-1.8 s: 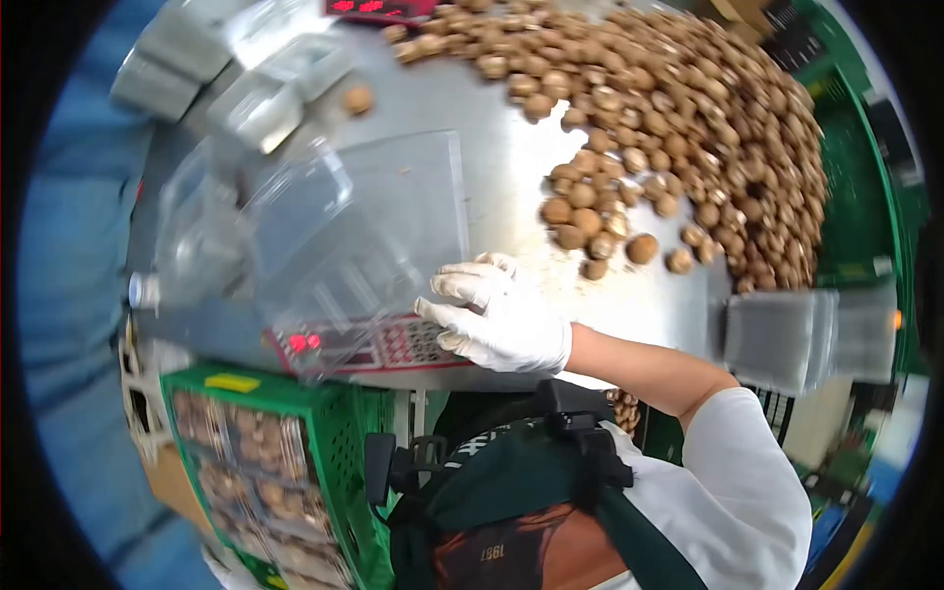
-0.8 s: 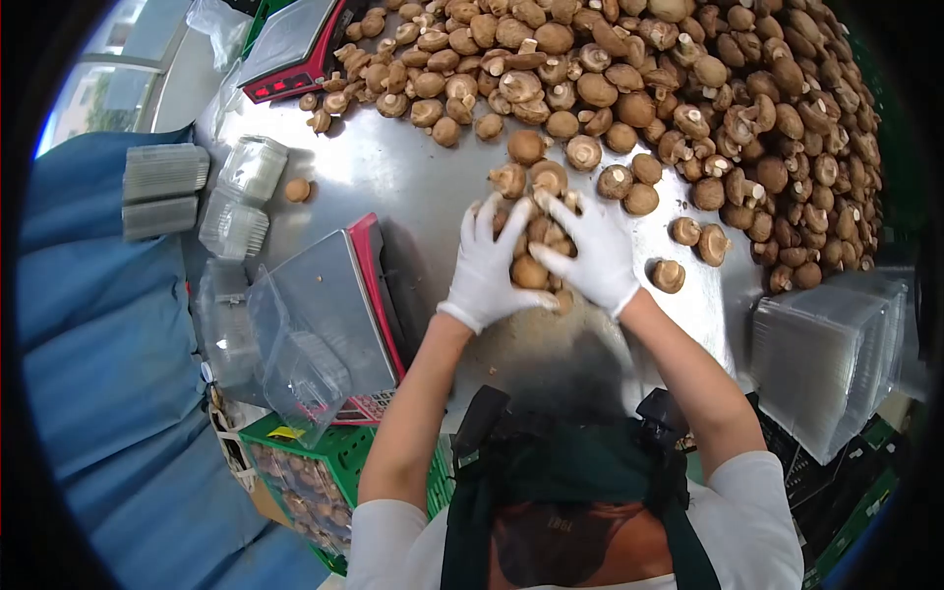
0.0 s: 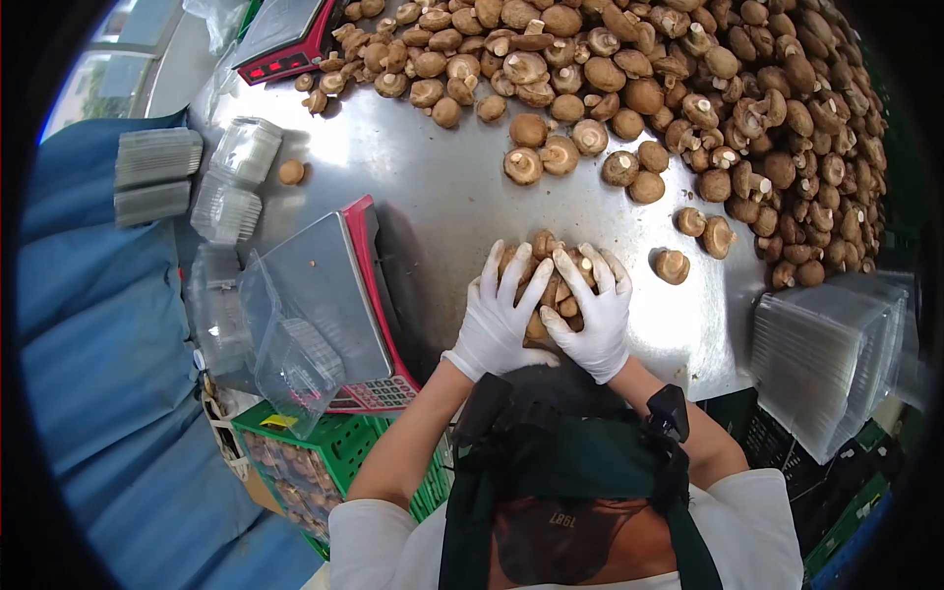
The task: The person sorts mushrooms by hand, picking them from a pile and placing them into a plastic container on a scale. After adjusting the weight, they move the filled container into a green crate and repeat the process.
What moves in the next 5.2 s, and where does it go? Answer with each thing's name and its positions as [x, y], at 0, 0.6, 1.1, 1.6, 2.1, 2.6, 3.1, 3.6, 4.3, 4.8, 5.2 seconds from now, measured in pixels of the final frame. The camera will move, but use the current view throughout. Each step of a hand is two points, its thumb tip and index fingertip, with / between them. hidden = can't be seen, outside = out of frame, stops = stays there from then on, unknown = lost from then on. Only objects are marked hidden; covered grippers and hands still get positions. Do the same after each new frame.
handful of brown mushrooms: [549, 288] [541, 272] [519, 232] [299, 327] [284, 380] [302, 363] stops
brown shiitake mushroom: hidden hidden hidden hidden hidden hidden hidden [226, 357] [258, 359] [269, 342] [260, 345]
brown shiitake mushroom: hidden hidden hidden hidden hidden [297, 354] [297, 354] [288, 346] [297, 333] [288, 342] [290, 348]
pair of brown mushrooms: hidden hidden hidden hidden [416, 349] [416, 349] [485, 286] hidden hidden [517, 287] [517, 287]
left hand: [556, 346]/[550, 263] [547, 304]/[518, 236] [534, 275]/[482, 187] [334, 360]/[225, 324] [300, 404]/[237, 372] [286, 376]/[259, 353] [255, 372]/[227, 354] [228, 366]/[218, 345] [276, 387]/[259, 370] [285, 354]/[258, 330] [263, 351]/[246, 326]
right hand: [547, 308]/[559, 255] [522, 290]/[544, 218] [505, 241]/[530, 174] [277, 363]/[234, 278] [286, 384]/[262, 365] [416, 288]/[386, 262] [501, 302]/[477, 269] [326, 345]/[292, 331] [322, 333]/[293, 325] [325, 355]/[306, 360] [326, 362]/[309, 366]

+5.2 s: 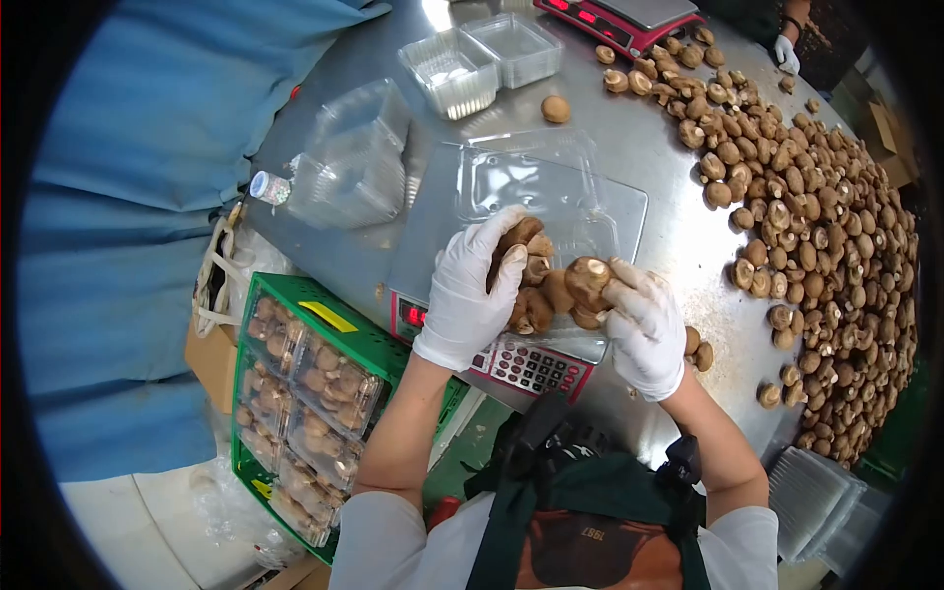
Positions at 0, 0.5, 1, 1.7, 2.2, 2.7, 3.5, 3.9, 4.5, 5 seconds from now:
brown shiitake mushroom: [516, 242] [538, 234] [681, 300] hidden hidden hidden hidden hidden hidden hidden
brown shiitake mushroom: [590, 280] [601, 266] [722, 335] hidden hidden hidden hidden hidden hidden hidden
pair of brown mushrooms: [698, 348] [698, 348] [698, 348] [698, 348] [701, 353] [717, 358] [559, 248] hidden hidden hidden
small brown mushroom: [702, 408] [702, 408] [702, 408] [702, 408] [703, 408] [735, 386] [629, 291] [600, 305] hidden hidden
brown shiitake mushroom: [742, 274] [742, 274] [742, 274] [742, 274] [742, 274] [742, 274] [742, 274] [742, 274] [743, 275] [720, 256]
left hand: [515, 251]/[516, 210] [524, 244]/[533, 199] [693, 341]/[688, 256] [715, 337]/[725, 307] [690, 369]/[722, 336] [723, 372]/[734, 344] [558, 279]/[578, 224] [545, 300]/[565, 250] [570, 308]/[590, 265] [545, 295]/[544, 233]
right hand: [603, 320]/[607, 315] [611, 308]/[622, 304] [688, 346]/[744, 302] [701, 532]/[733, 513] [708, 430]/[728, 405] [741, 405]/[747, 368] [631, 315]/[625, 267] [667, 289]/[653, 255] [731, 302]/[747, 280] [726, 274]/[741, 233]

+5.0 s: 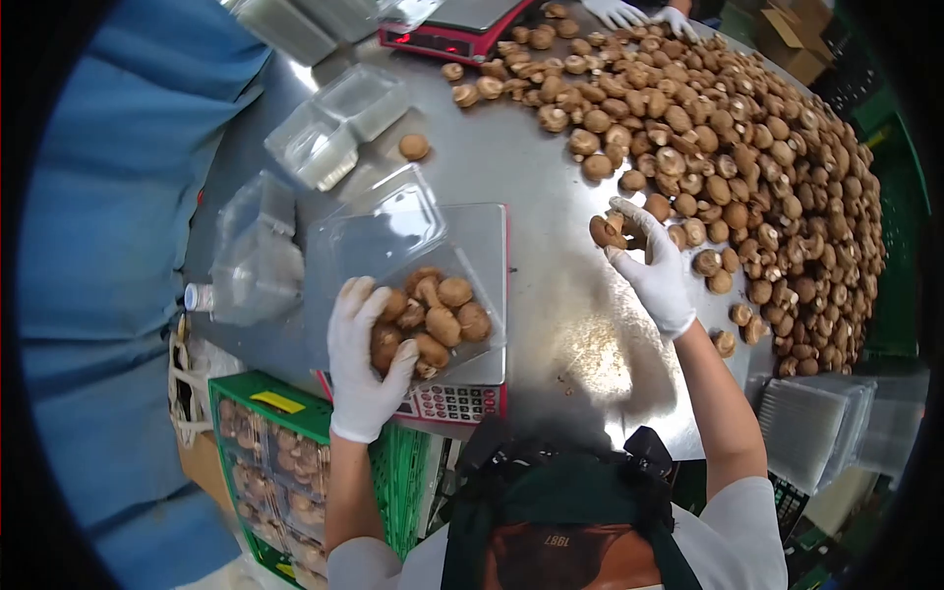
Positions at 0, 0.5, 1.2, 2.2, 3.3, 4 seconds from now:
brown shiitake mushroom: [608, 232] [503, 296] [697, 443] hidden hidden hidden
brown shiitake mushroom: [706, 263] [706, 263] [706, 263] [700, 329] [346, 331] [315, 338]
brown shiitake mushroom: [718, 280] [718, 280] [718, 280] [734, 302] [407, 318] [407, 318]
left hand: [410, 343]/[385, 292] [428, 348]/[411, 307] [699, 386]/[708, 379] [698, 329]/[703, 300] [349, 348]/[309, 318] [340, 376]/[265, 329]
right hand: [609, 252]/[614, 204] [506, 331]/[479, 267] [705, 451]/[705, 429] [738, 320]/[741, 298] [472, 291]/[464, 257] [480, 344]/[458, 293]

